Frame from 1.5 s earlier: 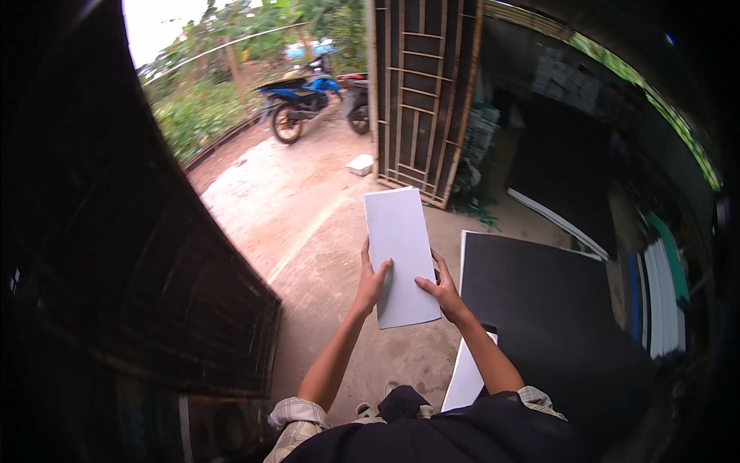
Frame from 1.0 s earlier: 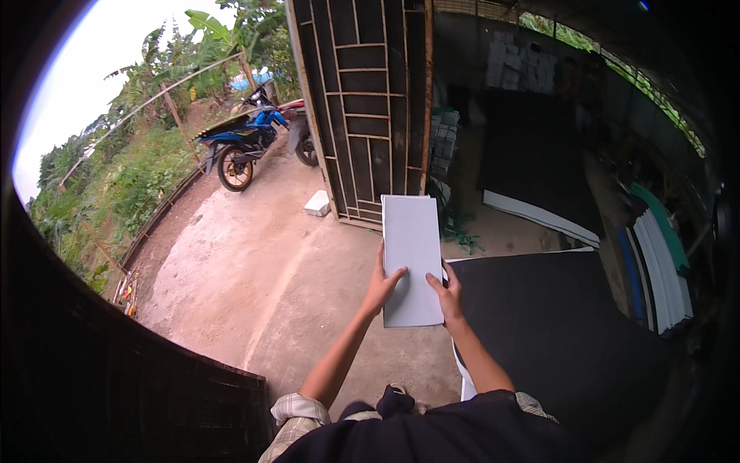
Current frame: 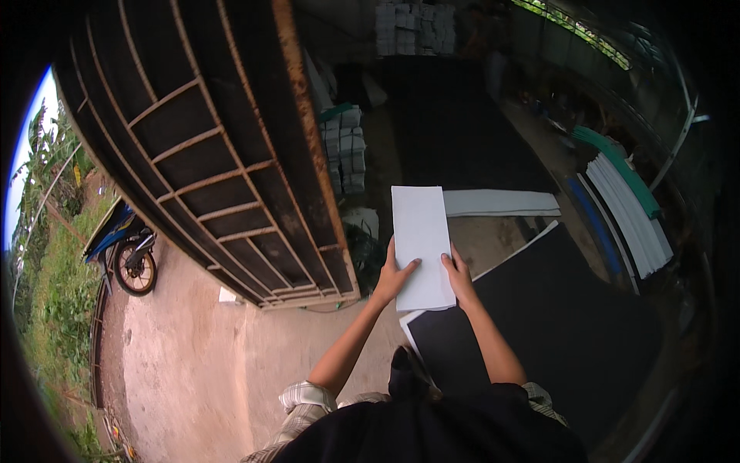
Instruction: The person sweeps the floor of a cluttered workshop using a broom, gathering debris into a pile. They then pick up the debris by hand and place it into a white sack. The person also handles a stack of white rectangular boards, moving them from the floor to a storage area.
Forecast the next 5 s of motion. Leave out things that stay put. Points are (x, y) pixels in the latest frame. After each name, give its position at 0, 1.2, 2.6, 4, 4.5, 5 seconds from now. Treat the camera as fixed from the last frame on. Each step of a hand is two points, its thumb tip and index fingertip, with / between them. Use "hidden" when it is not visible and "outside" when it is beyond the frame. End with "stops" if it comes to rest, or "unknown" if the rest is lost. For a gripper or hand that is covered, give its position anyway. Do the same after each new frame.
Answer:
stack of white rectangular boards: (421, 248) (394, 109) (346, 117) (369, 123) hidden hidden
left hand: (417, 262)/(395, 238) (391, 129)/(377, 119) (346, 151)/(336, 158) (444, 261)/(445, 270) (453, 281)/(453, 286) (434, 343)/(433, 348)
right hand: (444, 258)/(447, 246) (401, 127)/(406, 127) (354, 145)/(359, 141) (390, 221)/(384, 227) (386, 270)/(381, 275) (356, 308)/(354, 310)

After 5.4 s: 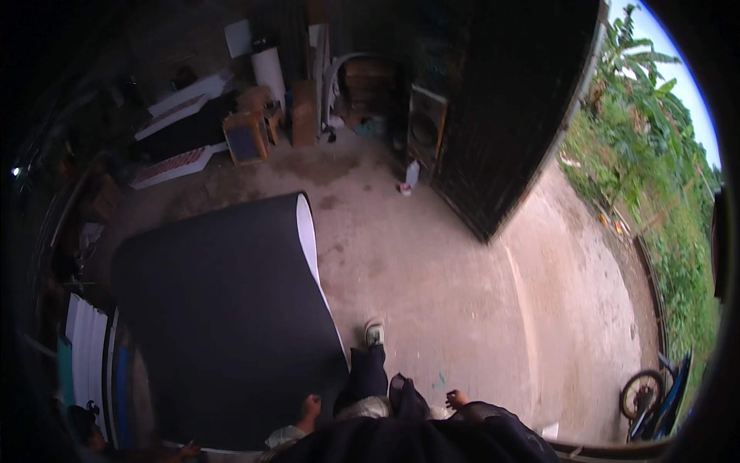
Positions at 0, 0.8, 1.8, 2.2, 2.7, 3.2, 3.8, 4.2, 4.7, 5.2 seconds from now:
left hand: (322, 396)/(318, 394) (330, 259)/(323, 254) (277, 172)/(271, 175) (244, 173)/(240, 176) (205, 183)/(201, 192) (159, 186)/(158, 191) (134, 197)/(135, 202) (118, 216)/(119, 220) (102, 232)/(103, 236) (88, 248)/(89, 251)
right hand: (445, 395)/(444, 394) (401, 216)/(401, 218) (301, 141)/(301, 143) (254, 139)/(253, 141) (203, 154)/(203, 156) (181, 161)/(183, 162) (139, 180)/(140, 182) (120, 190)/(121, 192) (104, 216)/(105, 217) (82, 243)/(82, 245)

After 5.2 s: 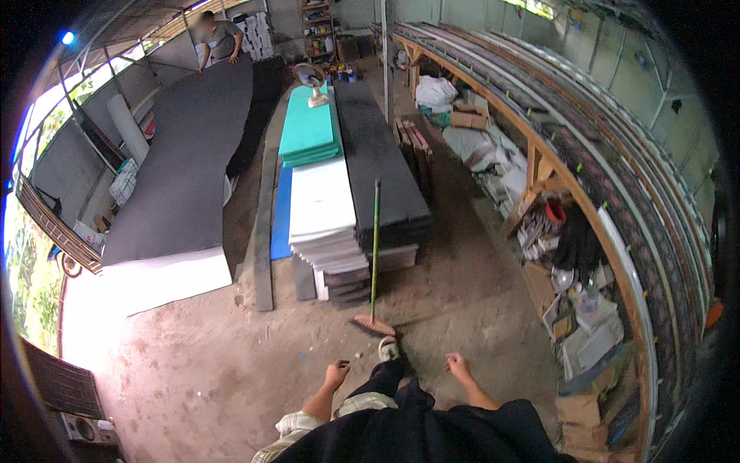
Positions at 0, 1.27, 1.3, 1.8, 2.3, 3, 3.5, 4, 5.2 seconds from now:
broom with green handle: (375, 264) (377, 245) (377, 245) (393, 305) (404, 355) (405, 342) (381, 374) (329, 368) (372, 326)
left hand: (353, 365)/(352, 361) (381, 213)/(380, 213) (382, 214)/(381, 214) (416, 298)/(410, 293) (450, 384)/(446, 378) (405, 366)/(410, 359) (334, 394)/(349, 399) (299, 412)/(312, 424) outside
right hand: (453, 358)/(451, 355) (387, 206)/(386, 207) (388, 209)/(387, 209) (417, 293)/(409, 290) (421, 363)/(422, 370) (406, 334)/(406, 340) (370, 373)/(370, 378) (322, 385)/(322, 389) (376, 353)/(379, 350)

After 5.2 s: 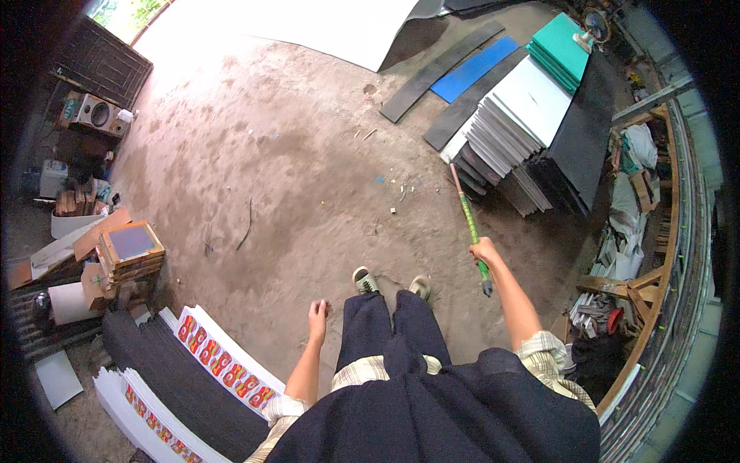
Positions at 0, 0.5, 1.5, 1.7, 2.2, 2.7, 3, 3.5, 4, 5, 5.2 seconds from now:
broom with green handle: (471, 222) (480, 228) (447, 206) (428, 209) (418, 215) (367, 125) (394, 134) (381, 85) (399, 144) (402, 231) (392, 251)
left hand: (323, 302)/(327, 303) (346, 336)/(349, 336) (337, 326)/(340, 326) (318, 315)/(321, 315) (275, 295)/(278, 296) (283, 277)/(286, 279) (294, 248)/(298, 251) (293, 231)/(296, 235) (297, 224)/(300, 227) (291, 259)/(295, 261) (297, 267)/(300, 268)
right hand: (468, 247)/(472, 248) (490, 251)/(491, 251) (464, 231)/(462, 219) (447, 241)/(444, 225) (430, 236)/(428, 231) (379, 136)/(380, 138) (408, 149)/(410, 149) (392, 95)/(395, 99) (412, 156)/(416, 161) (414, 265)/(416, 262) (408, 282)/(409, 270)

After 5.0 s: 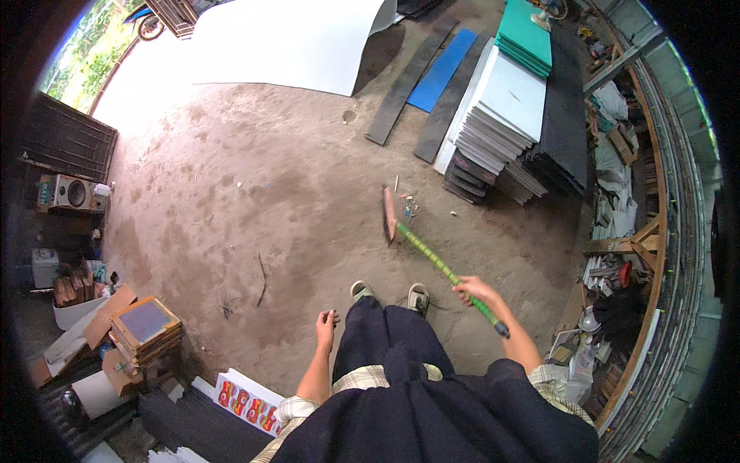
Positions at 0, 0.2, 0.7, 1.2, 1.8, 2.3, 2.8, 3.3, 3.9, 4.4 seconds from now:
broom with green handle: (435, 260) (427, 280) (484, 254) (483, 240) (397, 262) (259, 367) (253, 308) (195, 364) (201, 337) (203, 335)
left hand: (332, 311)/(334, 311) (339, 317)/(342, 317) (359, 346)/(360, 345) (378, 349)/(379, 347) (337, 370)/(338, 368) (293, 415)/(296, 413) (282, 405)/(285, 404) (254, 409)/(257, 407) (230, 410)/(233, 409) (218, 394)/(220, 394)
right hand: (453, 290)/(453, 286) (449, 306)/(446, 293) (499, 279)/(497, 265) (492, 264)/(490, 261) (434, 287)/(427, 278) (272, 365)/(276, 364) (269, 311)/(272, 312) (204, 362)/(206, 360) (212, 342)/(214, 342) (218, 348)/(220, 339)

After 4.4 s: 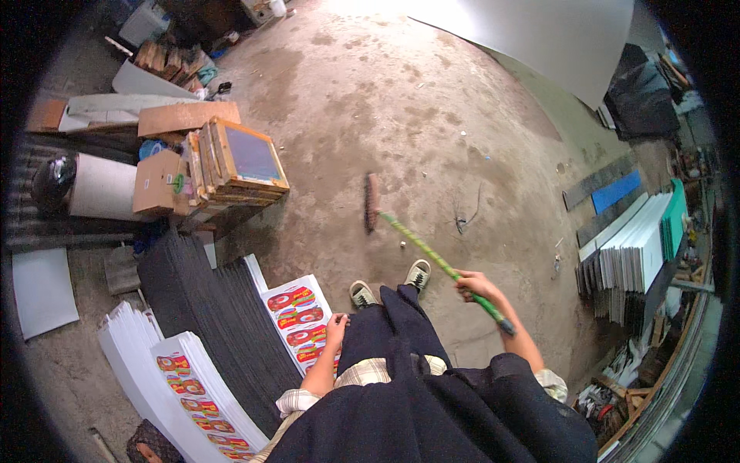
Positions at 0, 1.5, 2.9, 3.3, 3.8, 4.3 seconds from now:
broom with green handle: (430, 253) (473, 198) (515, 182) (488, 121) (449, 79) (519, 146)
left hand: (346, 315)/(346, 316) (347, 198)/(346, 200) (372, 185)/(370, 188) (376, 143)/(376, 145) (356, 94)/(354, 98) (394, 77)/(392, 81)
right hand: (457, 283)/(451, 272) (481, 222)/(478, 219) (523, 200)/(521, 196) (500, 143)/(498, 139) (457, 92)/(457, 95) (514, 157)/(517, 161)

